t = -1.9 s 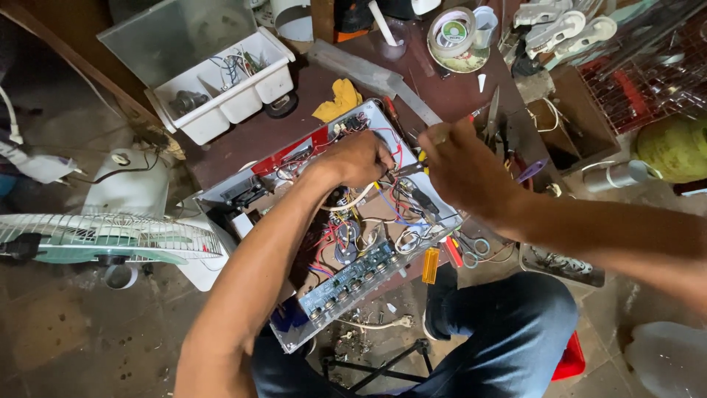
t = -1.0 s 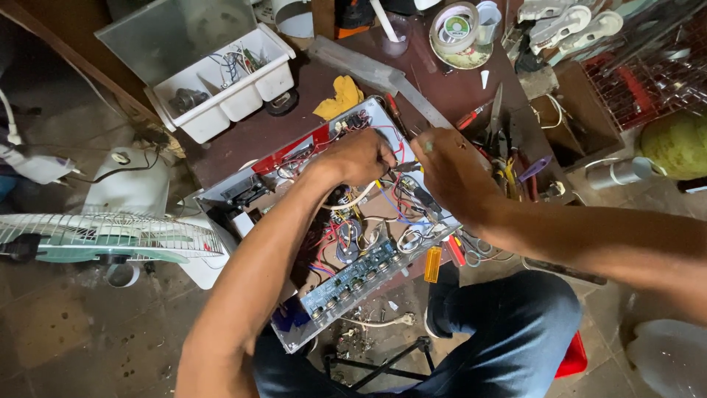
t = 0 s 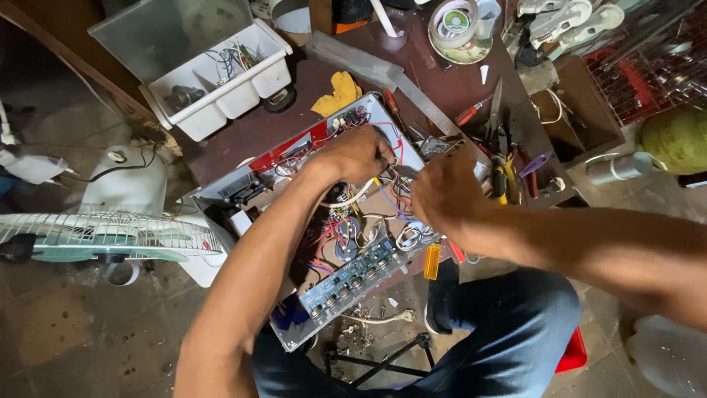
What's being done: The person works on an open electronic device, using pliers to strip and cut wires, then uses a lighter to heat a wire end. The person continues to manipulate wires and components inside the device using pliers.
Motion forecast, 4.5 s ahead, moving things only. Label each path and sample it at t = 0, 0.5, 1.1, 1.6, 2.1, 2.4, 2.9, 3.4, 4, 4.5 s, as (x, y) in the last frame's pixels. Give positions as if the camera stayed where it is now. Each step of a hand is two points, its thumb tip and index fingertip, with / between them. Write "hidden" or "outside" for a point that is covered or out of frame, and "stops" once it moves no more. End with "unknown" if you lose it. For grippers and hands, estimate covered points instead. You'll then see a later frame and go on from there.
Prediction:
yellow-handled long-nose pliers: (413, 174) (413, 169) (417, 164) (410, 163) (407, 162) (404, 163) (412, 167) (419, 171) (427, 164) (421, 166)
right hand: (433, 187)/(445, 197) (439, 176)/(443, 180) (445, 174)/(453, 175) (440, 163)/(441, 165) (441, 179)/(436, 186) (439, 183)/(430, 189) (441, 177)/(431, 178) (434, 195)/(419, 203) (448, 164)/(457, 159) (441, 176)/(455, 169)

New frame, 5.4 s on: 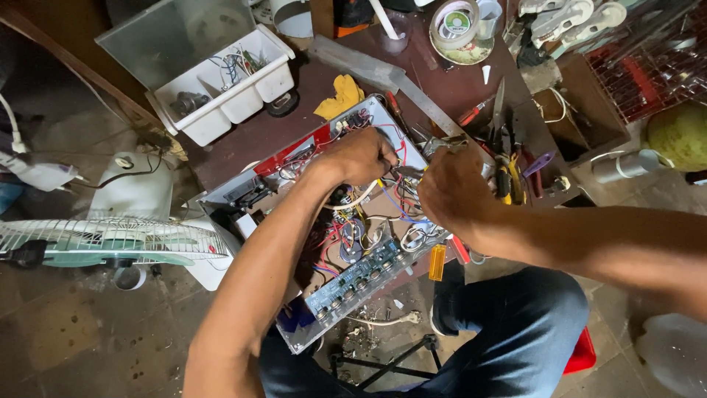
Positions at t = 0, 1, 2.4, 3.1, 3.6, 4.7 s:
yellow-handled long-nose pliers: (418, 174) (415, 174) (536, 187) (525, 177) (523, 182) (508, 180)
thin dark wire: (391, 168) (394, 167) (404, 164) stops
left hand: (386, 165)/(394, 167) (389, 164)/(396, 166) (380, 171)/(406, 163) (402, 164)/(402, 158) (399, 167)/(400, 161) (392, 164)/(402, 163)
right hand: (441, 185)/(450, 192) (431, 197)/(413, 209) (536, 206)/(506, 204) (518, 206)/(491, 201) (515, 209)/(490, 204) (512, 208)/(497, 200)

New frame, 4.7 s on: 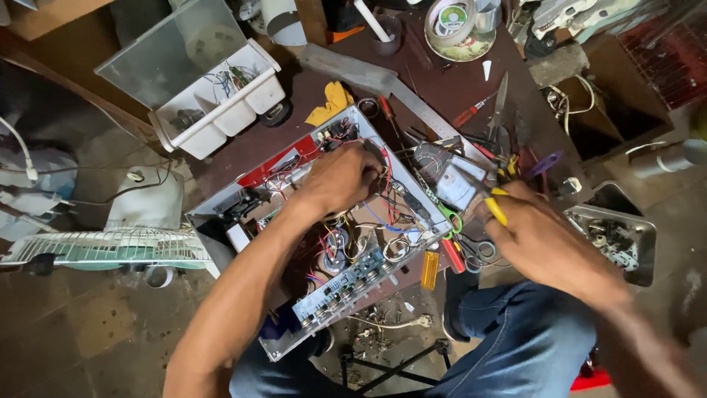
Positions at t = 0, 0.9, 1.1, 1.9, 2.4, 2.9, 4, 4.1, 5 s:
yellow-handled long-nose pliers: (487, 193) (412, 195) (413, 197) (395, 209) (380, 191) (407, 220) (450, 224) (458, 224) (483, 206)
thin dark wire: (379, 172) (370, 177) (370, 176) (367, 181) (368, 178) (370, 177) (379, 172) (381, 171) (386, 172)
right hand: (489, 225)/(478, 214) (410, 219)/(421, 223) (397, 202)/(420, 224) (382, 219)/(400, 233) (382, 215)/(397, 226) (390, 216)/(405, 242) (451, 247)/(449, 275) (459, 243)/(451, 273) (484, 224)/(471, 248)

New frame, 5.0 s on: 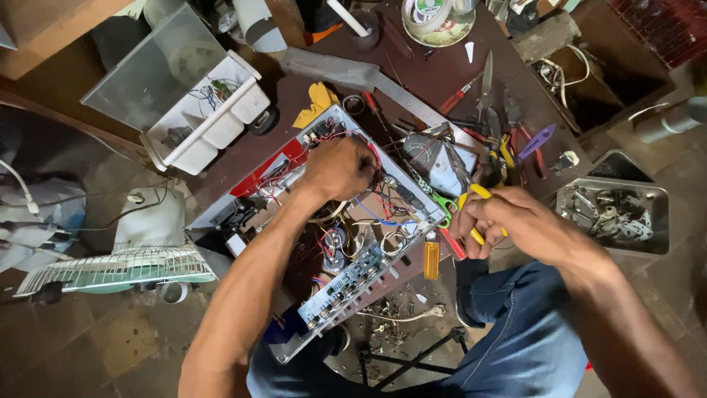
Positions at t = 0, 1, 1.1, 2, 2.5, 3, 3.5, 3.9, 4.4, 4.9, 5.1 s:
yellow-handled long-nose pliers: (470, 191) (495, 171) (496, 171) (499, 173) (496, 171) (490, 157) (499, 160) (504, 159) stops
left hand: (367, 176)/(377, 174) (373, 174)/(375, 178) (374, 173)/(376, 169) (375, 169)/(371, 168) (373, 171)/(375, 169) (338, 175)/(354, 159) (347, 175)/(364, 188) (353, 176)/(363, 180) (360, 175)/(366, 173) (351, 170)/(373, 164) (362, 178)/(354, 196)
right hand: (472, 209)/(462, 235) (493, 185)/(470, 207) (489, 183)/(471, 203) (495, 185)/(475, 205) (493, 183)/(474, 201) (489, 177)/(479, 193) (495, 177)/(485, 196) (500, 176)/(489, 197) stops

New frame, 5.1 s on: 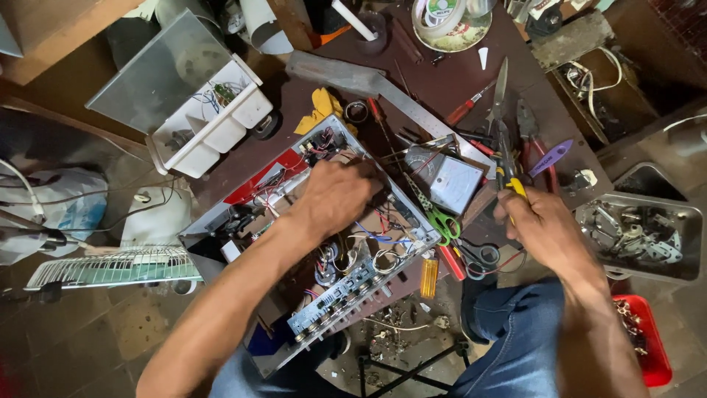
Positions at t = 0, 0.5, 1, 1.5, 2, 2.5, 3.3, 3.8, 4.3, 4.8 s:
yellow-handled long-nose pliers: (513, 179) (511, 180) (510, 181) (500, 172) (467, 144) (468, 145) (469, 153) stops
left hand: (357, 190)/(346, 210) (352, 191)/(371, 175) (352, 191)/(343, 212) (164, 191)/(165, 192) (174, 192)/(176, 189) (290, 210)/(293, 199) (343, 199)/(341, 200) (340, 195)/(343, 194) (343, 194)/(351, 193) (321, 206)/(331, 189)
right hand: (506, 198)/(495, 216) (507, 200)/(496, 220) (506, 200)/(494, 220) (490, 179)/(490, 191) (456, 147)/(491, 138) (454, 153)/(474, 145) (370, 182)/(369, 176) (372, 176)/(373, 174) (370, 179)/(366, 174) (575, 141)/(554, 126)

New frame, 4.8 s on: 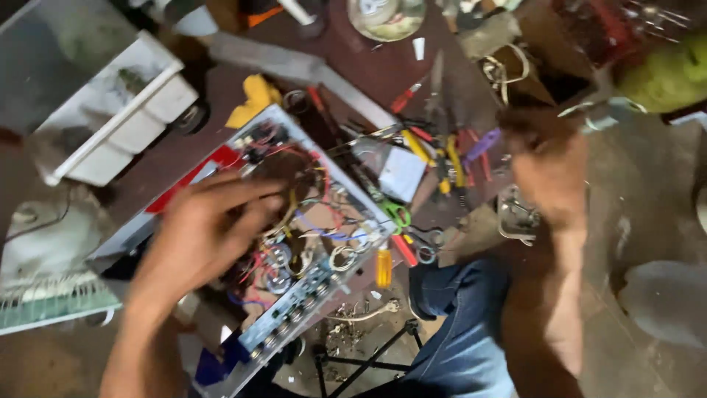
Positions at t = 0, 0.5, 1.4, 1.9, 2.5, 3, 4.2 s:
translucent white stick: hidden hidden hidden hidden hidden (352, 22) (265, 255)
left hand: (276, 208)/(285, 188) (27, 306)/(50, 308) (10, 306)/(46, 348) (9, 308)/(7, 303) (8, 308)/outside (48, 316)/(29, 310) (252, 289)/(241, 270)
right hand: (517, 130)/(498, 116) (520, 155)/(513, 140) (528, 155)/(528, 147) (456, 191)/(454, 174) (314, 28)/(313, 16) (382, 25)/(377, 36) (502, 172)/(501, 166)

